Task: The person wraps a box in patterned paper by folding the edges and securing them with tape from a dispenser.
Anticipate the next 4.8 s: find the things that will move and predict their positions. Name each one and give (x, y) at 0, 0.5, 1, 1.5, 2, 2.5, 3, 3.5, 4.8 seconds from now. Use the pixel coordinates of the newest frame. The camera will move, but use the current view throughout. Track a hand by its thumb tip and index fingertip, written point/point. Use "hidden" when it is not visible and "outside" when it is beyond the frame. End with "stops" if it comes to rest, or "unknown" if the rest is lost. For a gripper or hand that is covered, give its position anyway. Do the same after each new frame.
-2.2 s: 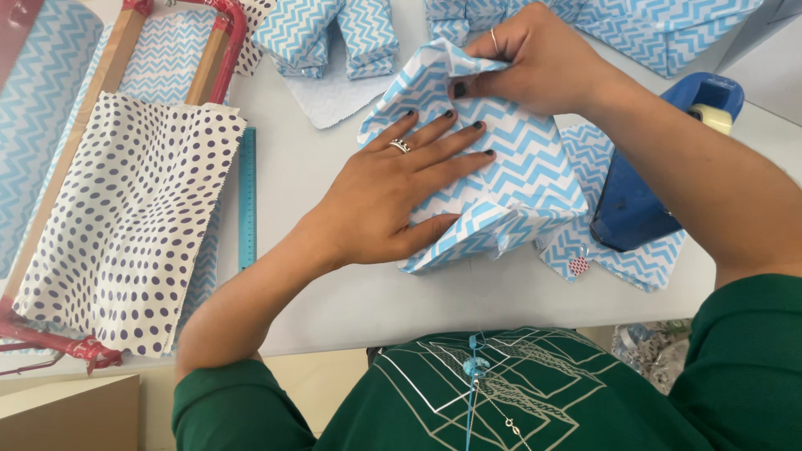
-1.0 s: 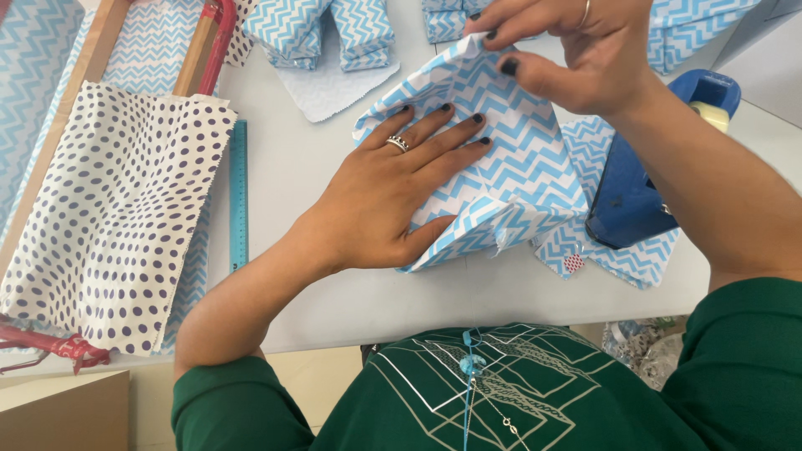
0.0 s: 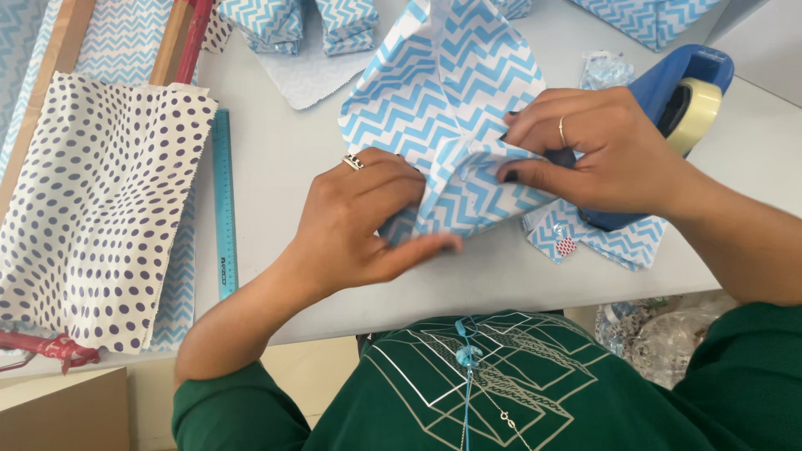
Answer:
box wrapped in blue chevron paper: (454, 144) (459, 149) (464, 140) (465, 145) (456, 143) (464, 201) (480, 194) (484, 196) (487, 190)
left hand: (462, 245)/(417, 210) (421, 147)/(443, 153) (436, 150)/(424, 93) (436, 149)/(430, 147) (429, 146)/(425, 123) (483, 300)/(498, 265) (455, 237)/(440, 193) (460, 220)/(451, 207) (465, 184)/(449, 186)
right hand: (501, 179)/(506, 166) (490, 140)/(487, 145) (487, 138)/(466, 70) (489, 148)/(485, 145) (506, 222)/(484, 159) (476, 123)/(472, 97) (522, 250)/(525, 208) (501, 233)/(536, 221) (517, 215)/(494, 123)

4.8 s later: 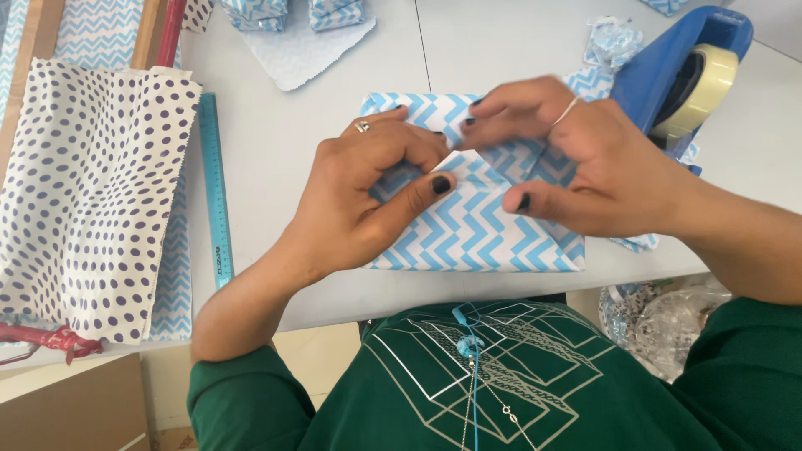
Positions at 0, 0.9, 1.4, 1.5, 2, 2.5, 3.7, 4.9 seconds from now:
box wrapped in blue chevron paper: (472, 182) (470, 182) (472, 182) (473, 182) (473, 177) (475, 179) (456, 126) (454, 126)
piece of clear tape: hidden hidden hidden hidden hidden hidden (657, 191) (631, 193)
left hand: (448, 177)/(432, 179) (451, 207)/(465, 162) (458, 200)/(471, 177) (457, 199)/(469, 158) (441, 171)/(460, 148) (492, 267)/(491, 208) (521, 242)/(458, 199) (492, 255)/(468, 180)
right hand: (506, 208)/(481, 108) (490, 210)/(468, 165) (489, 197)/(481, 189) (490, 193)/(480, 187) (473, 183)/(495, 171) (505, 167)/(497, 163) (670, 192)/(658, 209) (637, 195)/(667, 222)

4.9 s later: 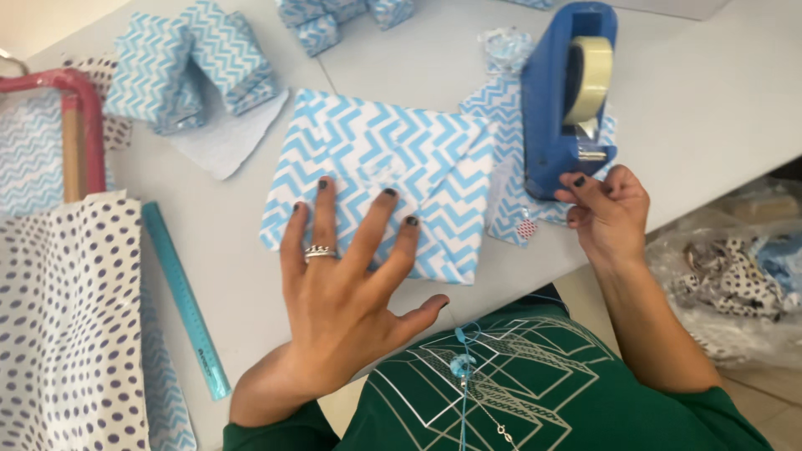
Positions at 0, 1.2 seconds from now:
piece of clear tape: (570, 179) (386, 185)
left hand: (451, 292)/(407, 230) (411, 295)/(407, 225)
right hand: (576, 179)/(610, 196) (375, 174)/(387, 167)

